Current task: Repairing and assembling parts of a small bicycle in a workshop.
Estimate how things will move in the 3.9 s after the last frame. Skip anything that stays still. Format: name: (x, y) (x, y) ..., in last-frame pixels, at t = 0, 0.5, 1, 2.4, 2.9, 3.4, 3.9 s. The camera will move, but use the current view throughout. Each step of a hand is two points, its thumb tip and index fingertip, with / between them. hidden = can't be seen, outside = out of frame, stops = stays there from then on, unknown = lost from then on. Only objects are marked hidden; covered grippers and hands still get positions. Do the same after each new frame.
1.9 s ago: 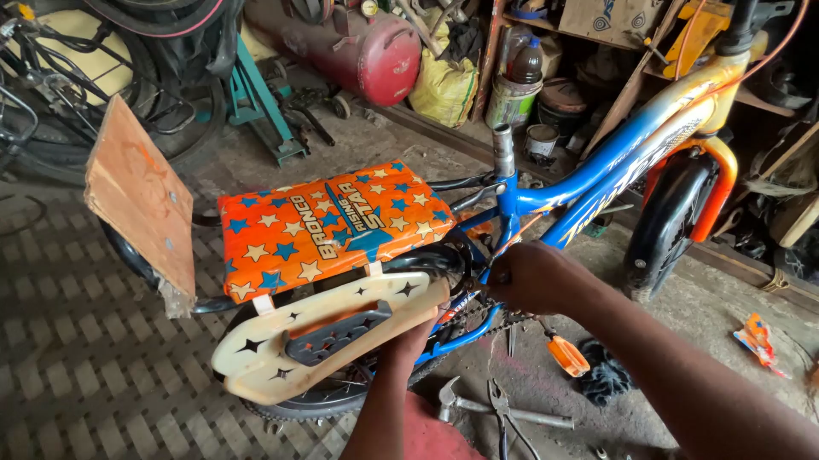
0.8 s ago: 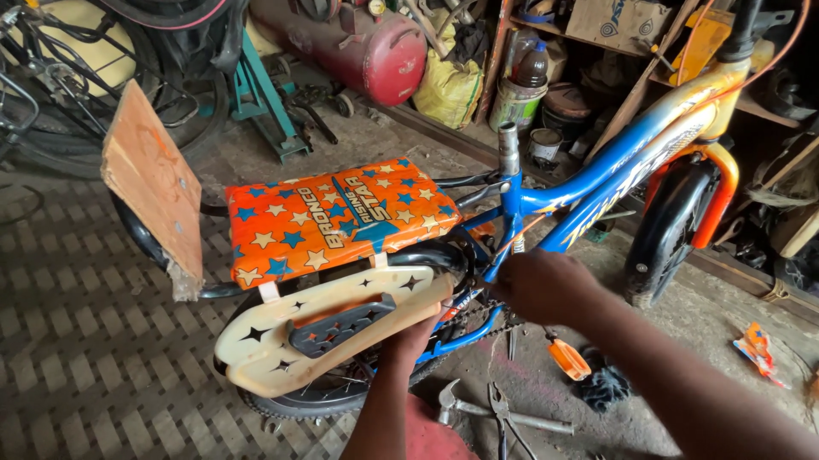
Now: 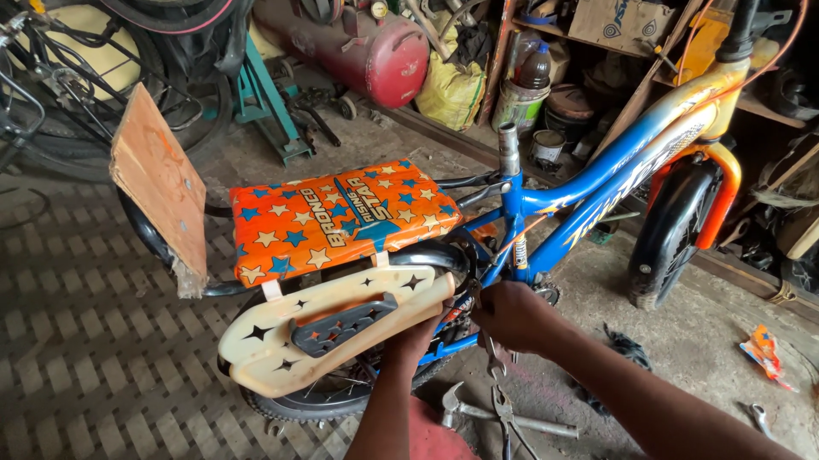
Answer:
small steel open-ended spanner: (491, 351) hidden hidden (485, 293) (476, 288) (500, 343) (510, 334)
left hand: (449, 303)/(437, 285) (447, 302)/(437, 287) (449, 302)/(435, 287) (459, 316)/(437, 285) stops
right hand: (471, 312)/(486, 317) (490, 281)/(504, 285) (500, 284)/(492, 291) (496, 300)/(499, 308) (491, 294)/(498, 301) (492, 345)/(485, 323) (485, 311)/(499, 312)

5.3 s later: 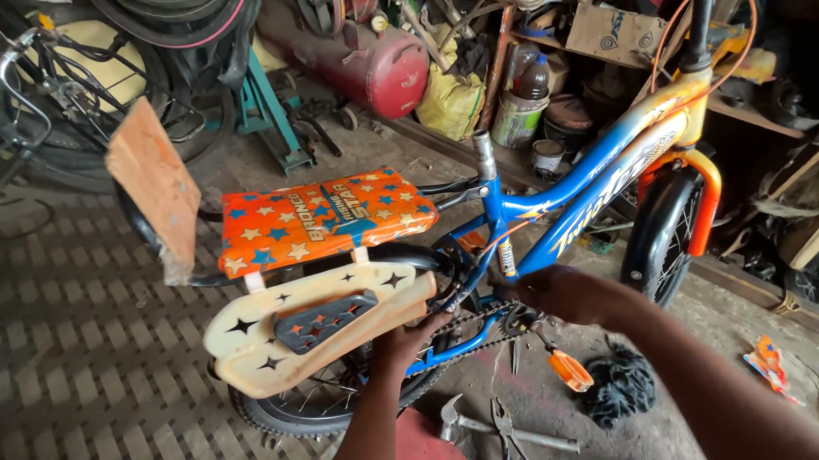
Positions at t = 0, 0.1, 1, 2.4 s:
small blue and orange bicycle: (486, 245) (484, 246) (472, 255) (478, 254)
small steel open-ended spanner: (509, 304) (518, 300) (481, 295) (493, 271)
left hand: (448, 316)/(420, 291) (443, 315)/(415, 289) (415, 320)/(395, 311) (391, 312)/(383, 304)
right hand: (506, 294)/(506, 291) (536, 303)/(529, 300) (480, 290)/(473, 292) (513, 252)/(507, 250)

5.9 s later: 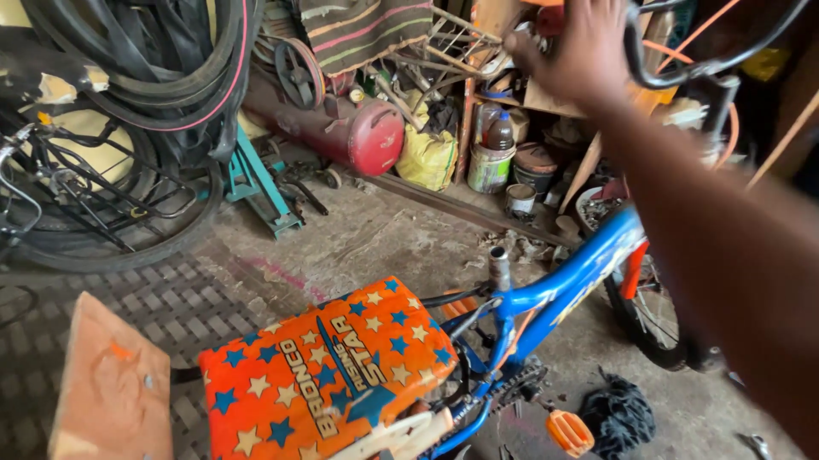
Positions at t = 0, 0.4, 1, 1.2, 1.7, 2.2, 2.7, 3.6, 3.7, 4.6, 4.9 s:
small blue and orange bicycle: hidden (499, 378) (494, 414) (490, 429) (506, 409) (503, 369) (506, 358) (506, 404) (494, 401) (462, 403) (440, 397)
right hand: (518, 55)/(558, 25) (484, 284)/(491, 281) (469, 305)/(487, 280) (493, 337)/(522, 333) outside/(426, 456) outside outside outside outside outside/(451, 428) outside/(448, 405)

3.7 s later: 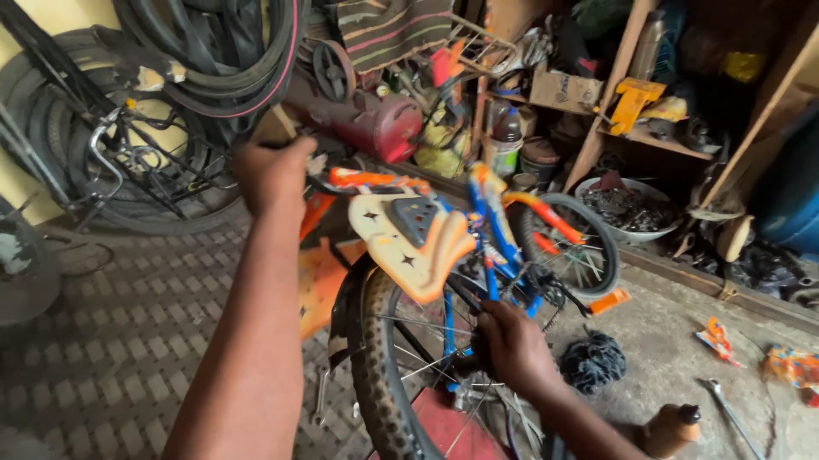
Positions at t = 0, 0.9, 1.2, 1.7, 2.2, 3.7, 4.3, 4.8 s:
small blue and orange bicycle: (473, 249) (455, 261) (440, 255) (438, 266) (444, 264) (440, 246) (452, 238) (452, 240)
left hand: (310, 140)/(295, 143) (273, 183)/(255, 190) (257, 195)/(251, 212) (354, 319)/(372, 306) (359, 299)/(380, 274) (378, 265)/(399, 238) (380, 263)/(400, 235) (394, 271)/(404, 246)
right hand: (485, 317)/(485, 306) (444, 313)/(446, 268) (444, 288)/(444, 254) (466, 283)/(466, 248) (514, 303)/(518, 301) (382, 330)/(363, 283) (397, 311)/(375, 274) (387, 311)/(376, 279)

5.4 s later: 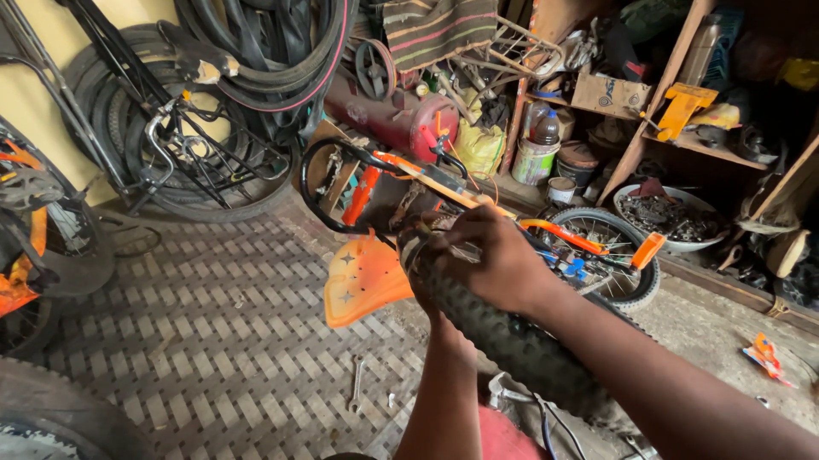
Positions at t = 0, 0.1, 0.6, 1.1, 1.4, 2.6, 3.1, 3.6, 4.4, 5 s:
left hand: (423, 252)/(445, 230) (425, 249)/(440, 220) (424, 255)/(440, 234) (425, 269)/(443, 248) (412, 276)/(431, 253) (406, 243)/(428, 219) (401, 248)/(429, 220) (390, 270)/(415, 245) (378, 257)/(406, 228) (381, 256)/(409, 228)
right hand: (441, 271)/(432, 254) (428, 267)/(427, 240) (428, 259)/(418, 233) (430, 240)/(436, 219) (431, 240)/(436, 230) (450, 235)/(443, 203) (444, 259)/(436, 198) (439, 239)/(432, 229) (420, 263)/(418, 252) (416, 240)/(409, 235)

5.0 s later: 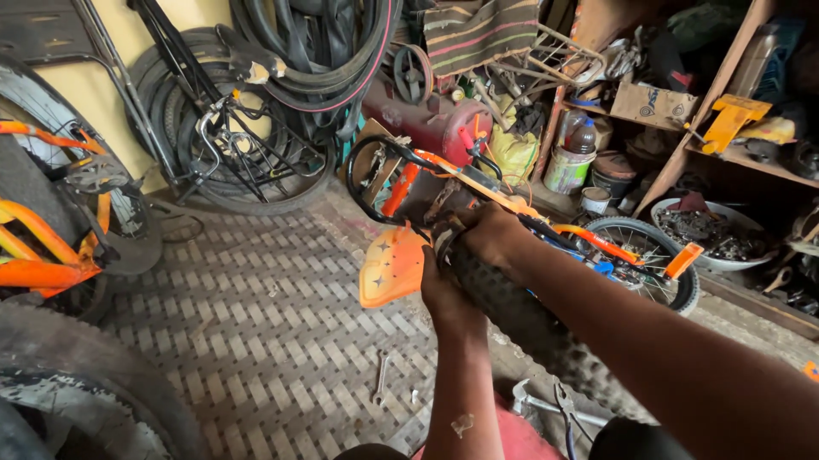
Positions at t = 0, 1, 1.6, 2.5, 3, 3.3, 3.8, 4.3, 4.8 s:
small blue and orange bicycle: (525, 236) (534, 241) (517, 232) (528, 249) (541, 247) (541, 247) (532, 246) stops
left hand: (421, 249)/(449, 222) (435, 263)/(439, 238) (433, 256)/(440, 237) (433, 270)/(445, 254) (449, 275)/(468, 265) (455, 279)/(473, 275) (447, 277)/(470, 266) (454, 271)/(476, 259) (434, 311)/(453, 299)
right hand: (456, 235)/(449, 230) (455, 266)/(454, 241) (438, 242)/(443, 224) (708, 206)/(703, 176) (594, 237)/(595, 231) (560, 225)/(561, 223) (539, 245)/(542, 247) (507, 247)/(511, 262) (580, 206)/(569, 205)

